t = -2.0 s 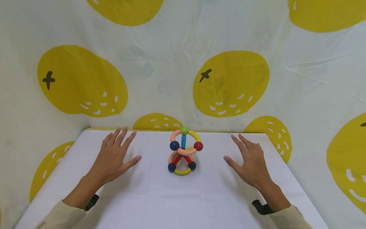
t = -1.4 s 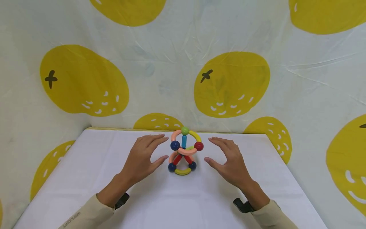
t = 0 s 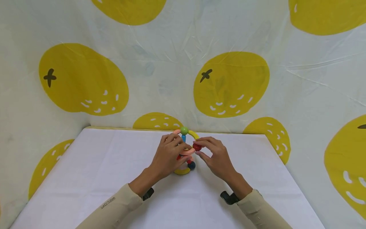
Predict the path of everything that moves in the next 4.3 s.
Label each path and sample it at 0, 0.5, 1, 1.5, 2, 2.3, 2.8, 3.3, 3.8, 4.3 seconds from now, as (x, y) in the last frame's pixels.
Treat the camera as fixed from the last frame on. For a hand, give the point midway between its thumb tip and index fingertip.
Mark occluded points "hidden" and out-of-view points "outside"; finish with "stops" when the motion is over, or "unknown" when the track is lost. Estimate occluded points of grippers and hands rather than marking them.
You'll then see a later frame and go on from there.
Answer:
pink curved magnetic rod: (188, 153) (187, 152) (187, 152) (186, 152) (182, 154) (180, 153) (180, 153) (180, 153) (178, 153) (175, 155)
left hand: (194, 154) (195, 153) (194, 153) (191, 154) (187, 154) (186, 152) (178, 154) (181, 155) (180, 152) (177, 152)

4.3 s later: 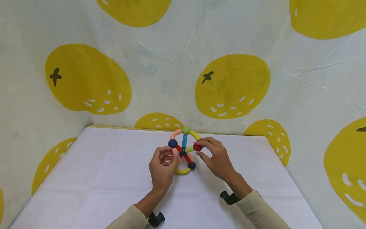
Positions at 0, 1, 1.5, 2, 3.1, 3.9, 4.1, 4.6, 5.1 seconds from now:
pink curved magnetic rod: (176, 154) (166, 150) (163, 148) (163, 147) (162, 142) (162, 142) (161, 143) (151, 140) (134, 146)
left hand: (178, 152) (170, 147) (167, 147) (167, 144) (168, 139) (167, 139) (167, 140) (158, 137) (141, 143)

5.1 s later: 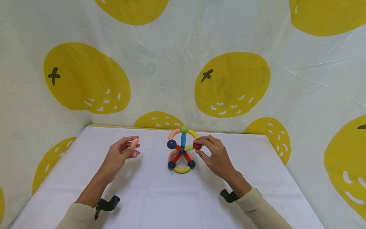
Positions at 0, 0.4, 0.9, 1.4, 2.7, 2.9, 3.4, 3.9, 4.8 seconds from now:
pink curved magnetic rod: (134, 146) (116, 153) (100, 166) (98, 170) (96, 173) stops
left hand: (141, 142) (121, 150) (106, 165) (104, 168) (178, 144) (177, 143) (175, 141) (174, 138) (175, 136)

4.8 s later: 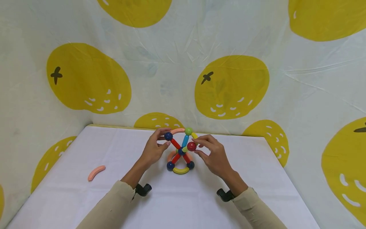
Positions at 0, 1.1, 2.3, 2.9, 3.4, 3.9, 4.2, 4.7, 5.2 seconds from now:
red magnetic ball: (192, 146) (193, 146) (189, 149) (179, 146) (166, 146) (149, 146) (140, 145) (130, 141) (123, 140)
left hand: (174, 137) (198, 148) (195, 148) (184, 144) (170, 145) (154, 144) (145, 144) (134, 141) (128, 140)

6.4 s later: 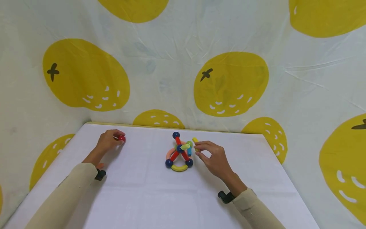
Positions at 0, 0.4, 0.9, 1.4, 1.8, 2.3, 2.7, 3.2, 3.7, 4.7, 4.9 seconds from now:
yellow curved magnetic rod: (196, 142) (197, 146) (196, 141) (174, 141) (148, 153) (126, 171) (117, 177) (109, 181) (106, 183) stops
left hand: (126, 139) (126, 139) (126, 139) (125, 139) (124, 140) (125, 140) (125, 140) (125, 141) (125, 141) (144, 139) (158, 143)
right hand: (198, 151) (199, 155) (198, 151) (177, 157) (152, 167) (134, 171) (126, 176) (117, 184) (116, 183) (182, 148) (189, 146)

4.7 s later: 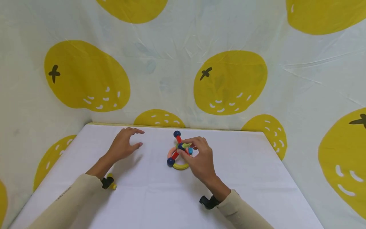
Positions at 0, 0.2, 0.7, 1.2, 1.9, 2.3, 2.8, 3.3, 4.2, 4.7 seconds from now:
light green straight magnetic rod: (186, 145) (186, 145) (186, 145) (187, 144) (193, 142) (204, 145) (217, 151) (230, 163) (236, 175) hidden
left hand: (145, 139) (160, 142) (180, 145) (184, 146) (186, 147) (185, 146) (186, 147) (183, 146) stops
right hand: (183, 146) (190, 144) (190, 146) (189, 145) (195, 144) (206, 146) (220, 153) (235, 165) (234, 162) (209, 152)

